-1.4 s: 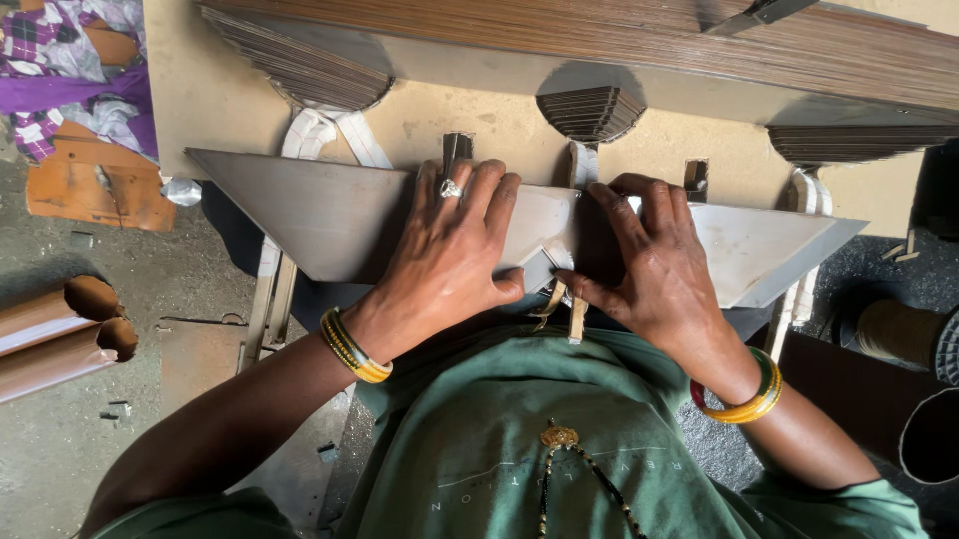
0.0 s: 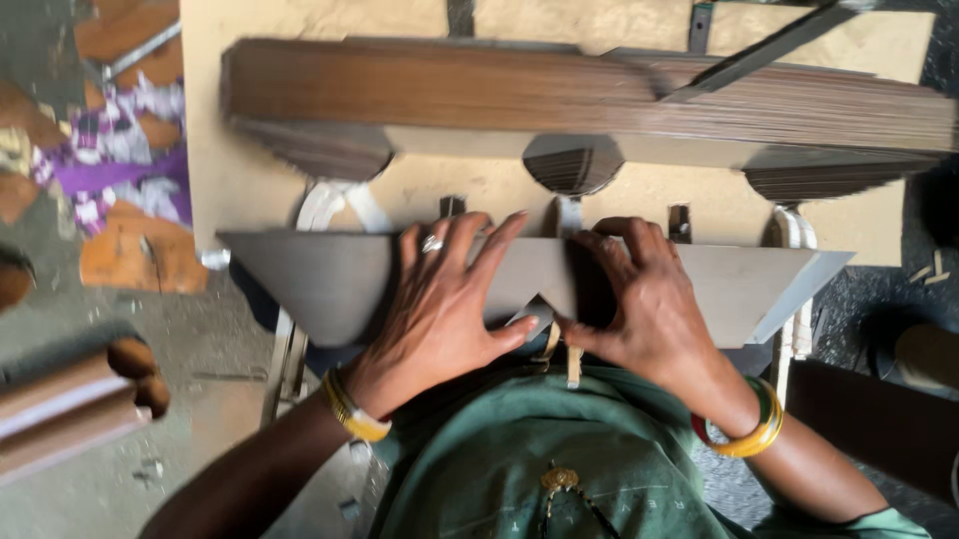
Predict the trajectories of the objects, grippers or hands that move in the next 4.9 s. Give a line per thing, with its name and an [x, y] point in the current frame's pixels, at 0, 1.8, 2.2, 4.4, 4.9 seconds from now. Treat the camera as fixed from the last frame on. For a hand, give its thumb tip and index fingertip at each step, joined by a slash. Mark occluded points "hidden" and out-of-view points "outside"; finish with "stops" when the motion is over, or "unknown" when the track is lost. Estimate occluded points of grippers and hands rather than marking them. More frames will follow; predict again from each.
notched trapezoid steel sheet: [532, 277] [646, 183] [658, 161] [595, 145] [588, 144]
left hand: [524, 325]/[519, 215] [672, 189]/[642, 178] [653, 166]/[624, 147] [562, 127]/[560, 126] [385, 118]/[389, 118]
right hand: [564, 329]/[582, 231] outside outside outside [938, 162]/[928, 148]

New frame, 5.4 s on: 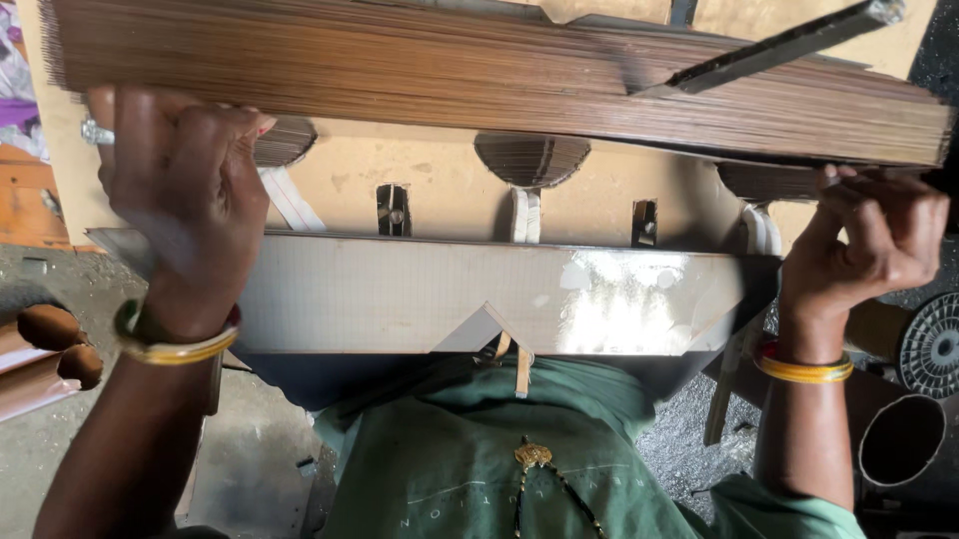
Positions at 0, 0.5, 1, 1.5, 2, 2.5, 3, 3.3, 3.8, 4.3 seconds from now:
notched trapezoid steel sheet: [487, 284] [487, 284] [487, 284] [486, 266] [485, 264] [501, 257] [444, 142] [440, 128] [485, 116] [540, 137]
left hand: [246, 128]/[249, 135] [258, 113]/[245, 145] [252, 125]/[249, 124] [460, 330]/[452, 232] [475, 321]/[446, 229] [425, 292]/[444, 268] [69, 52]/[49, 67] [42, 87]/outside [140, 114]/[70, 104] [499, 103]/[485, 117]
right hand: [830, 192]/[825, 200] [823, 186]/[817, 189] [821, 178]/[816, 177] [523, 332]/[549, 239] [519, 333]/[551, 238] [622, 309]/[637, 296] [643, 246]/[645, 235] [635, 192]/[644, 179] [677, 172]/[705, 167] [667, 156]/[698, 155]

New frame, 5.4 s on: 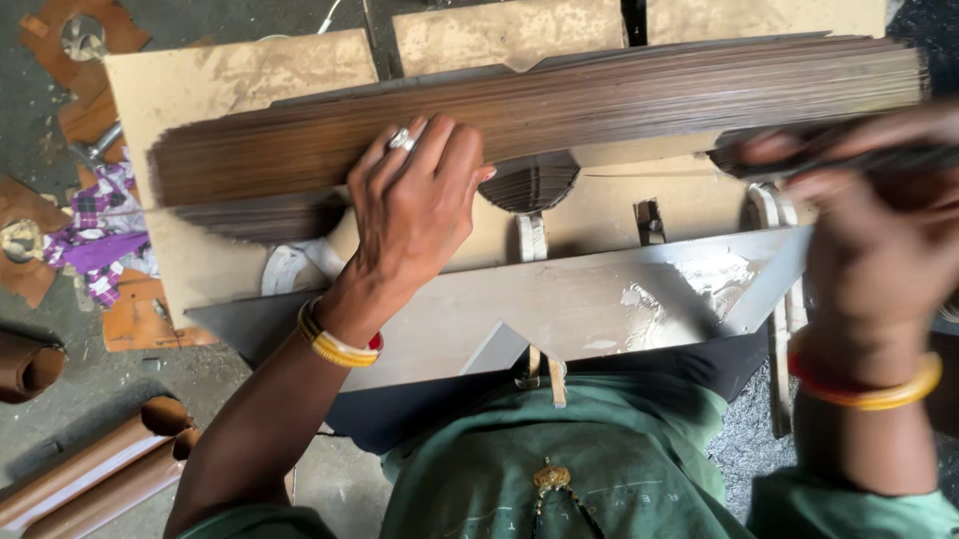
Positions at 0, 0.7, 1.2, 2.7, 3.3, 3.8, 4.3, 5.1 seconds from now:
knife with dark taped handle: [847, 156] [702, 196] [707, 212] [694, 169] [687, 199] [693, 177] [691, 183] [814, 210]
left hand: [489, 163]/[463, 161] [486, 167]/[461, 170] [489, 169]/[460, 168] [489, 171]/[457, 169] [486, 172]/[461, 168] [494, 163]/[469, 167] [496, 164]/[474, 157] [496, 155]/[489, 137]
right hand: [777, 164]/[817, 146] [674, 186]/[680, 191] [694, 202]/[712, 206] [660, 171]/[671, 175] [660, 193]/[665, 198] [663, 180]/[675, 185] [661, 183]/[673, 180] [794, 209]/[797, 223]

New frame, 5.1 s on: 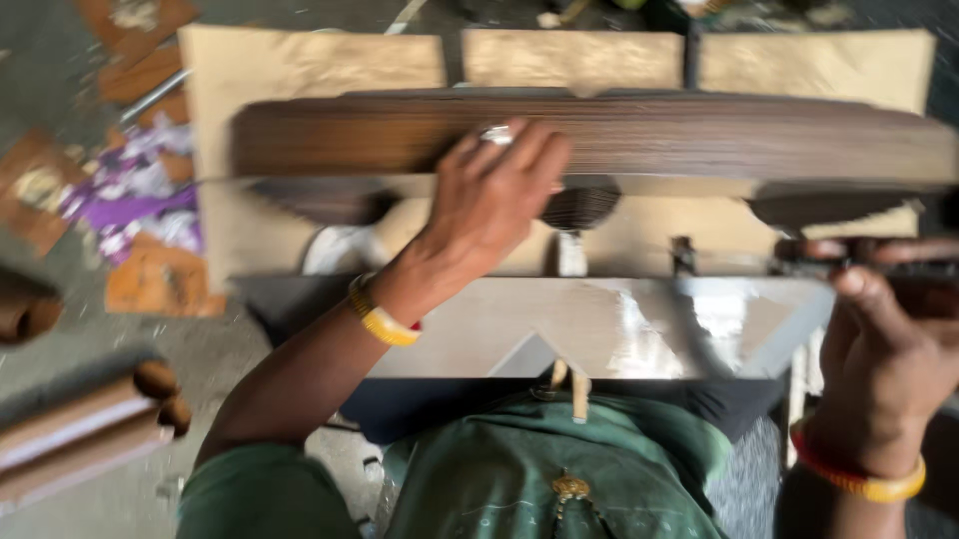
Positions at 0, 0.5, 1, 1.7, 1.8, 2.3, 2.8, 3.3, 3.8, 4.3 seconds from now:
knife with dark taped handle: [854, 266] [505, 226] [396, 177] [328, 134] [299, 131] [307, 136] [324, 143] [326, 244] [298, 182] [288, 271]
notched trapezoid steel sheet: [577, 183] [545, 168] [529, 185] [521, 184] [520, 184] [512, 185] [524, 185] [497, 181] [501, 183] [510, 179]
left hand: [553, 174]/[551, 156] [249, 157]/[232, 150] [240, 160]/[221, 149] [234, 161]/[220, 144] [234, 159]/[219, 145] [236, 158]/[215, 149] [240, 164]/[225, 157] [236, 163]/[224, 155] [241, 164]/[233, 162] [233, 185]/[228, 180]
right hand: [833, 263]/[836, 277] [501, 235]/[501, 221] [377, 188]/[382, 173] [316, 151]/[321, 133] [280, 144]/[289, 121] [301, 157]/[307, 144] [310, 152]/[314, 149] [329, 225]/[305, 219] [302, 177]/[295, 169] [298, 298]/[276, 281]

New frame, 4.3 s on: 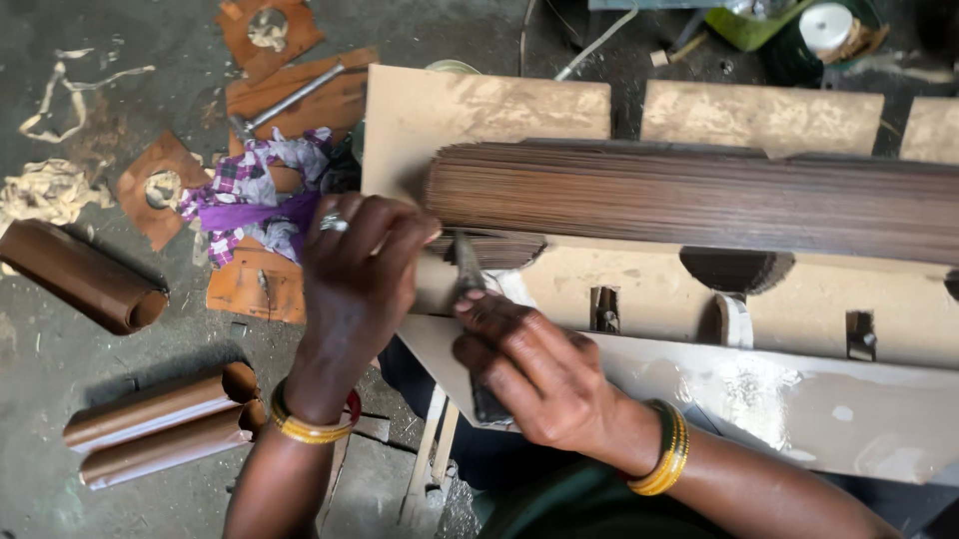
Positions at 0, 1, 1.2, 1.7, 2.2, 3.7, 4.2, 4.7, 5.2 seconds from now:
knife with dark taped handle: [477, 322] [914, 290] outside [863, 200] stops
left hand: [422, 228]/[427, 225] [424, 214]/[429, 204] [460, 229]/[461, 200] [473, 223]/[469, 222] [460, 236]/[481, 244] [659, 427]/[657, 330] [657, 427]/[656, 334] [681, 433]/[682, 343] [677, 434]/[676, 347]
right hand: [483, 350]/[470, 333] [847, 278]/[872, 251] outside outside outside [723, 454]/[769, 346] [734, 458]/[768, 345] [737, 460]/[785, 350] [742, 457]/[798, 353]

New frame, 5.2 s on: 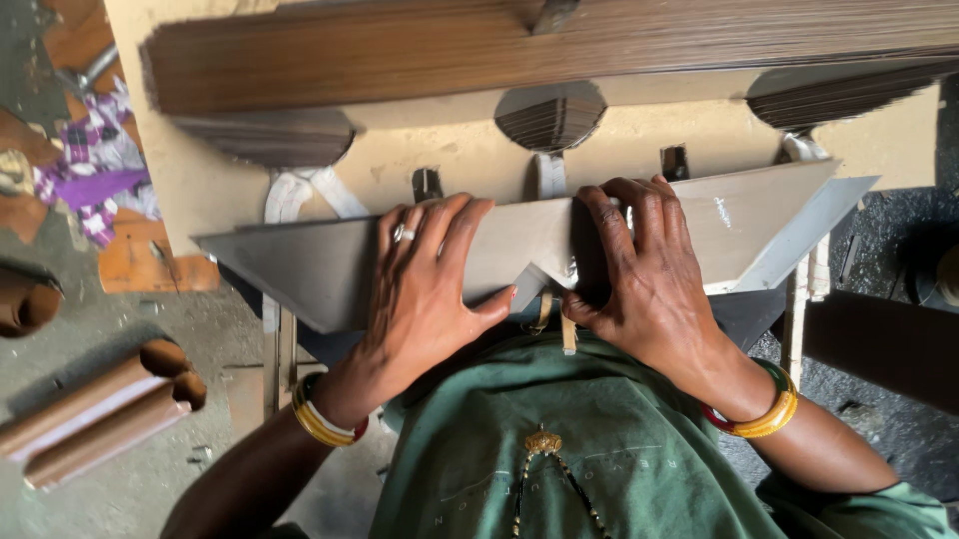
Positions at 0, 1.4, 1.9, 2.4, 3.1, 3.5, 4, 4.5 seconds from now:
notched trapezoid steel sheet: [532, 244] [657, 102] [601, 83] [565, 96] [547, 86] [540, 93] stops
left hand: [507, 294]/[481, 207] [640, 106]/[603, 97] [572, 78]/[553, 80] [527, 72]/[527, 82] [331, 87]/[329, 98] [300, 121]/[302, 135] [354, 142]/[343, 110] [499, 286]/[473, 198]
right hand: [570, 302]/[591, 189] outside outside outside [945, 79]/[939, 64] [874, 100]/[860, 88] [857, 112]/[849, 92] [556, 296]/[566, 188]

